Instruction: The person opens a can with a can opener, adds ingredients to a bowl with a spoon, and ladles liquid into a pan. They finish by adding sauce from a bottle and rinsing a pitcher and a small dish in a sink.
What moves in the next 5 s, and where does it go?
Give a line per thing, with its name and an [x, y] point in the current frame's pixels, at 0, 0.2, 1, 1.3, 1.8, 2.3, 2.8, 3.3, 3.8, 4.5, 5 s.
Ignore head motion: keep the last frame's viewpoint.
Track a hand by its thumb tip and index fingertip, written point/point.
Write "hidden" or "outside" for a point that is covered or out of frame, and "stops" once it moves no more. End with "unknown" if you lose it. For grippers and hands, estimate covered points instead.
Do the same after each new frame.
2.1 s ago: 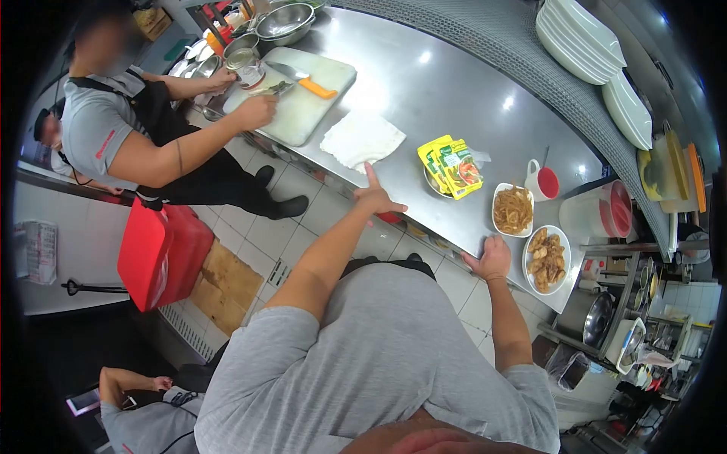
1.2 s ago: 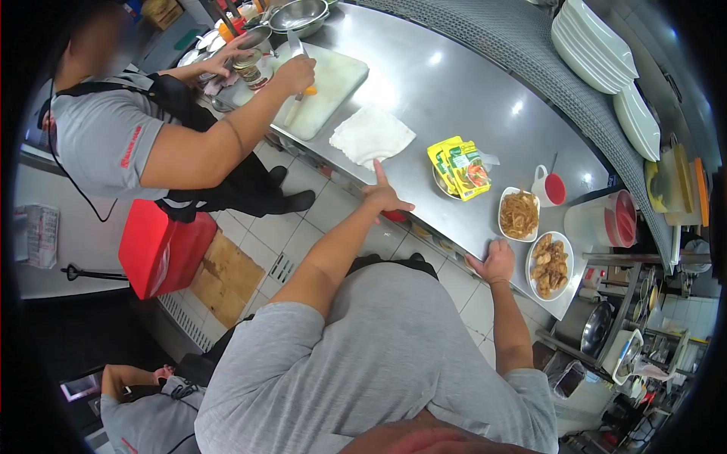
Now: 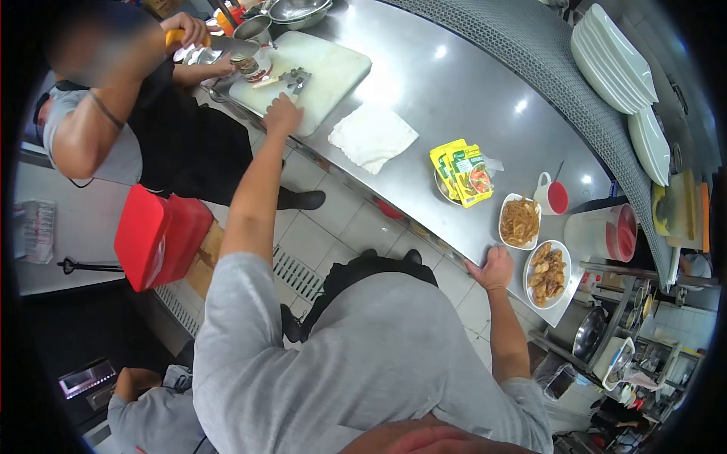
metal can opener with cream handles: [292, 84] [293, 78] [450, 171] [590, 309] [597, 349] [581, 344] [575, 333] [575, 334] [585, 359] [573, 388] [552, 380]
left hand: [300, 108]/[283, 100] [295, 101]/[287, 98] [385, 176]/[385, 185] [517, 297]/[507, 296] [545, 335]/[538, 317] [550, 311]/[570, 292] [552, 303]/[563, 294] [554, 307]/[565, 299] [535, 312]/[550, 278] [505, 326]/[503, 303] [485, 345]/[494, 321]
right hand: [467, 262]/[490, 258] [468, 261]/[490, 257] [475, 258]/[489, 251] [522, 262]/[516, 240] [547, 317]/[531, 302] [536, 329]/[521, 311] [532, 328]/[519, 311] [527, 329]/[517, 308] [516, 332]/[514, 304] [481, 351]/[488, 330] [512, 360]/[521, 350]

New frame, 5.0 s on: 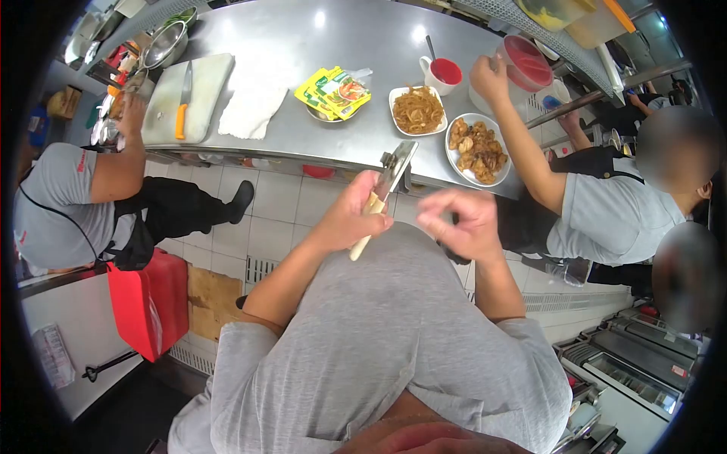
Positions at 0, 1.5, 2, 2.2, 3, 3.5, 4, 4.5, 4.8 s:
metal can opener with cream handles: [389, 182] [405, 174] [410, 169] [415, 170] [426, 183] [422, 179] [422, 183] stops
left hand: [386, 223]/[385, 193] [396, 221]/[391, 194] [399, 217]/[398, 187] [403, 218]/[402, 183] [409, 235]/[412, 193] [404, 233]/[409, 190] [405, 236]/[408, 194] [401, 241]/[407, 198] [405, 242]/[410, 201]
right hand: [421, 222]/[422, 206] [415, 195]/[439, 147] [443, 162]/[430, 151] [453, 163]/[434, 154] [470, 153]/[435, 188] [435, 199]/[457, 155] [434, 194]/[452, 149] [424, 219]/[456, 150] [440, 192]/[431, 174]

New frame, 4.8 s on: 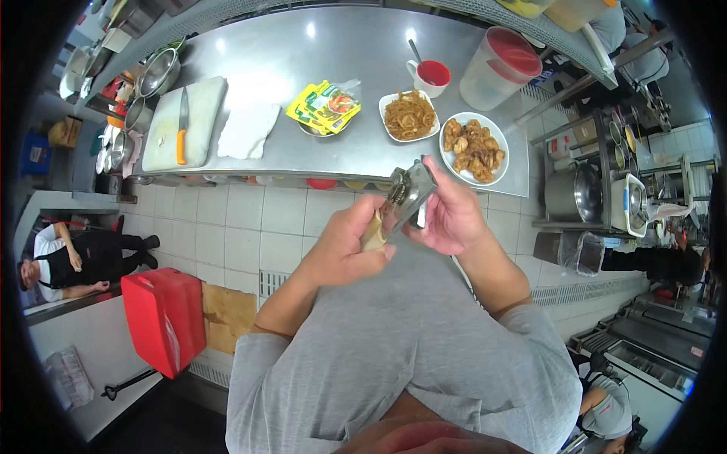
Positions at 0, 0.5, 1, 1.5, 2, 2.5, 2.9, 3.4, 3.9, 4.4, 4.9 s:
metal can opener with cream handles: [402, 200] [410, 211] [406, 214] [402, 217] [392, 214] [379, 213] [364, 195] [367, 186] [370, 181] [380, 172] [403, 192]
left hand: [391, 253]/[393, 213] [395, 260]/[397, 222] [393, 263]/[393, 224] [395, 266]/[391, 228] [387, 262]/[385, 227] [382, 259]/[379, 226] [369, 246]/[366, 213] [373, 242]/[369, 207] [373, 236]/[367, 203] [377, 230]/[373, 193] [389, 239]/[386, 196]
right hand: [418, 204]/[413, 184] [420, 207]/[421, 181] [433, 193]/[419, 185] [434, 195]/[415, 200] [436, 167]/[408, 197] [429, 161]/[395, 183] [389, 187]/[398, 168] [387, 198]/[403, 155] [400, 163]/[401, 149] [402, 187]/[414, 136] [449, 169]/[420, 172]

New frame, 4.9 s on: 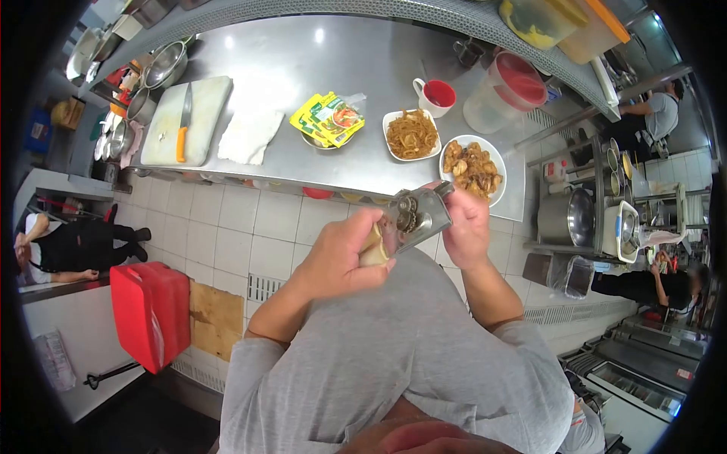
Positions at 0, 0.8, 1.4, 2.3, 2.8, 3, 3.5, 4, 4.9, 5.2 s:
metal can opener with cream handles: [407, 222] [401, 216] [376, 208] [196, 202] [197, 5] outside outside stops
orange-handled kitchen knife: [184, 123] [184, 123] [184, 123] [184, 123] [184, 123] [184, 123] [184, 123] [184, 123] [196, 115] [198, 117]
small steel pot of food scraps: [141, 106] [141, 106] [141, 106] [141, 106] [141, 106] [141, 106] [141, 106] [141, 106] [129, 113] [120, 173]
left hand: [388, 264]/[388, 222] [385, 264]/[390, 227] [365, 259]/[371, 226] [196, 245]/[189, 218] [175, 35]/[173, 15] outside [200, 29]/[199, 21] [128, 135]/[130, 139] [123, 129]/[126, 131] [113, 190]/[117, 189]
right hand: [452, 201]/[423, 201] [434, 195]/[414, 198] [414, 186]/[399, 197] [215, 174]/[216, 209] [223, 163]/[230, 176] [202, 143]/[213, 154] [221, 141]/[223, 138] [164, 155]/[175, 139] [182, 129]/[189, 115] [184, 131]/[189, 116]

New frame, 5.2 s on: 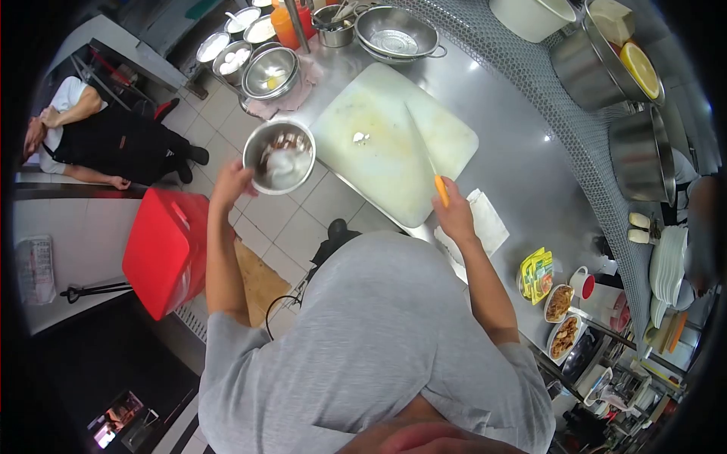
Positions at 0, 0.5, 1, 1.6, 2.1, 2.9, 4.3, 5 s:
metal can opener with cream handles: [643, 229] [643, 229] [643, 229] [643, 229] [643, 229] [651, 234] [349, 95] [214, 50]
orange-handled kitchen knife: [429, 161] [404, 187] [422, 166] [409, 147] [411, 134] stops
small steel pot of food scraps: [279, 157] [314, 190] [298, 196] [334, 58] stops
steel mixing bowl with yellow residue: [270, 74] [270, 74] [270, 74] [270, 74] [270, 74] [271, 73] [244, 63] [144, 122]
left hand: [251, 170]/[256, 171] [294, 197]/[294, 200] [273, 205]/[274, 206] [314, 73]/[318, 78] [333, 85]/[336, 86] [250, 88]/[239, 84] [219, 74]/[217, 75] [132, 136]/[131, 136]
right hand: [436, 198]/[445, 178] [416, 220]/[415, 195] [426, 207]/[431, 183] [434, 219]/[445, 196] [614, 282]/[627, 277] [648, 232]/[667, 244] [345, 119]/[343, 97] [207, 59]/[219, 46]

